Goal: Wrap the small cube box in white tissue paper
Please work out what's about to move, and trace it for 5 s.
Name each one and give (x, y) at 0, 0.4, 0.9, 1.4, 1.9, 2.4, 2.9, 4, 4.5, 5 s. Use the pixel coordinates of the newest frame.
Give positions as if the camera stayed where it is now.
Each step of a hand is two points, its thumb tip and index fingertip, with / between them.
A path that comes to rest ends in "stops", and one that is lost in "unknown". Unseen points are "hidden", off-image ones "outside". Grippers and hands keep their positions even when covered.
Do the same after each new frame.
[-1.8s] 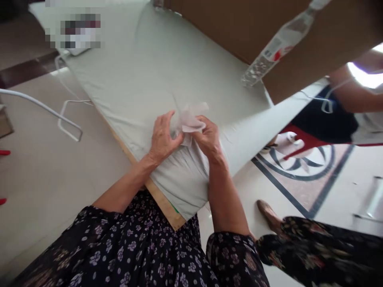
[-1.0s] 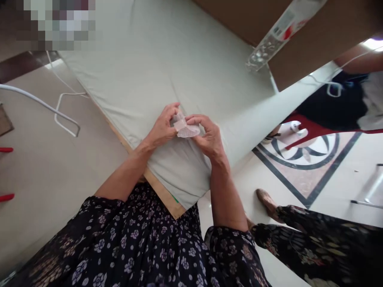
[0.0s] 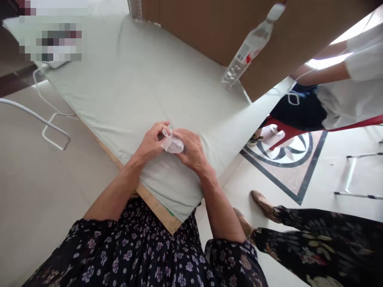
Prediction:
white tissue paper: (173, 143) (175, 140) (174, 133) (172, 136) (173, 132) (171, 130) (173, 129) (171, 134) stops
small cube box with red logo: (168, 142) (170, 143) (174, 140) (171, 141) (172, 140) (170, 139) (172, 137) stops
left hand: (172, 138)/(170, 135) (169, 148)/(171, 135) (174, 138)/(173, 131) (175, 132)/(172, 134) (171, 129)/(170, 127) (173, 135)/(173, 123) (170, 130)/(167, 117) (171, 134)/(170, 129) stops
right hand: (173, 147)/(169, 134) (172, 141)/(172, 130) (183, 129)/(183, 124) (169, 150)/(173, 132) (167, 142)/(171, 135) (171, 138)/(180, 117) (171, 130)/(178, 116) (170, 118)/(171, 115) (171, 118)/(171, 119) (173, 126)/(171, 128)

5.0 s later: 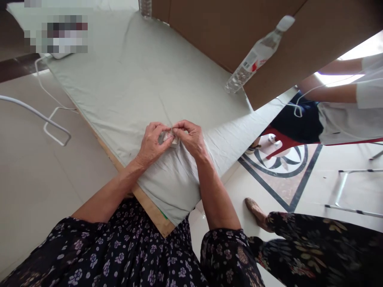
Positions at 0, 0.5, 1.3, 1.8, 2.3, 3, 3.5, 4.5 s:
white tissue paper: (171, 137) (171, 140) (171, 137) (171, 137) (171, 139) (167, 137) (175, 130) (176, 123)
left hand: (171, 137)/(170, 130) (169, 137)/(168, 132) (161, 143)/(164, 126) (167, 144)/(163, 116) (163, 145)/(162, 116) (168, 145)/(165, 119) (171, 146)/(167, 118) (173, 144)/(171, 133)
right hand: (174, 129)/(172, 131) (175, 140)/(168, 139) (187, 135)/(192, 120) (171, 145)/(179, 122) (181, 140)/(181, 130) (170, 136)/(168, 142) (181, 101)/(180, 107) (192, 120)/(191, 126)

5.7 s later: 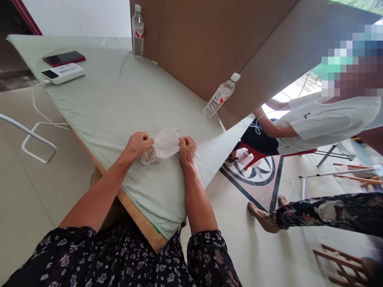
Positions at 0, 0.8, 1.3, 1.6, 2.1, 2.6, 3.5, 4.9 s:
white tissue paper: (163, 144) (164, 146) (162, 145) (160, 140) (159, 136) (159, 145) (156, 143) (157, 142)
small cube box with red logo: (150, 155) (150, 155) (150, 155) (150, 155) (150, 155) (150, 155) (150, 155) (158, 147)
left hand: (150, 142)/(148, 145) (156, 134)/(153, 123) (150, 127)/(152, 129) (143, 124)/(142, 126) (150, 136)/(151, 128) (151, 161)/(153, 141) (154, 157)/(153, 138) (152, 161)/(151, 138)
right hand: (181, 137)/(180, 143) (179, 137)/(179, 140) (182, 137)/(181, 143) (182, 135)/(182, 142) (175, 139)/(171, 140) (164, 156)/(163, 144) (162, 153)/(164, 141) (161, 154)/(157, 139)

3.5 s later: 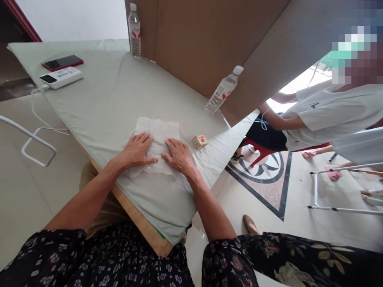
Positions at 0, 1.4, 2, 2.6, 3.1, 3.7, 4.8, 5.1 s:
small cube box with red logo: (200, 142) (161, 147) (159, 148) (159, 149) (159, 149) (161, 149) (156, 154) (154, 153)
left hand: (155, 158)/(154, 138) (154, 162)/(152, 138) (154, 162)/(154, 139) (148, 157)/(150, 144) (151, 160)/(152, 161) (161, 146)/(157, 148) (157, 149)/(157, 147) (147, 148)/(147, 146)
right hand: (164, 153)/(165, 141) (163, 154)/(158, 139) (159, 155)/(158, 138) (163, 175)/(161, 162) (170, 161)/(168, 163) (166, 150)/(169, 152) (160, 155)/(156, 155) (159, 154)/(155, 152)

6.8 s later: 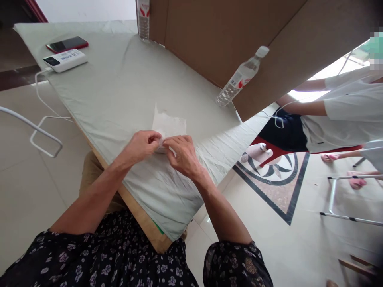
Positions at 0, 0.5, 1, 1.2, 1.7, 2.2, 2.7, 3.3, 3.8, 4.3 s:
white tissue paper: (168, 129) (172, 134) (172, 133) (173, 133) (167, 129) (165, 127) (166, 130) (168, 129) (166, 126) (166, 137)
left hand: (159, 143)/(162, 140) (162, 144)/(165, 141) (162, 144)/(168, 143) (162, 145)/(169, 144) (161, 146)/(167, 130) (162, 141)/(161, 137) (162, 143)/(165, 134) (163, 143)/(166, 138) (163, 143)/(166, 138) (161, 143)/(158, 131)
right hand: (170, 148)/(164, 147) (179, 144)/(188, 136) (176, 143)/(186, 129) (173, 141)/(183, 128) (168, 138)/(172, 126) (166, 148)/(165, 126) (163, 130)/(172, 120) (165, 129)/(168, 128) (163, 125)/(163, 127) (161, 137)/(158, 137)

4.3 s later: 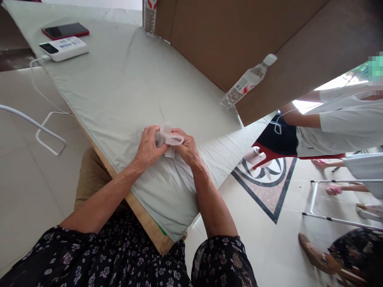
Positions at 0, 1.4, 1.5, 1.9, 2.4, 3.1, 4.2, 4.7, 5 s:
white tissue paper: (171, 139) (168, 136) (168, 137) (169, 136) (168, 137) (168, 140) (164, 145) stops
left hand: (165, 144)/(162, 132) (164, 145)/(161, 137) (164, 146)/(163, 140) (166, 147)/(166, 143) (166, 147)/(168, 141) (165, 146)/(166, 140) (163, 145)/(160, 125) stops
right hand: (166, 139)/(163, 138) (175, 141)/(171, 138) (175, 140)/(169, 139) (173, 139)/(168, 140) (175, 137)/(173, 138) (169, 137)/(168, 139) (165, 142)/(167, 133) (164, 130)/(165, 125) (164, 129)/(164, 127)

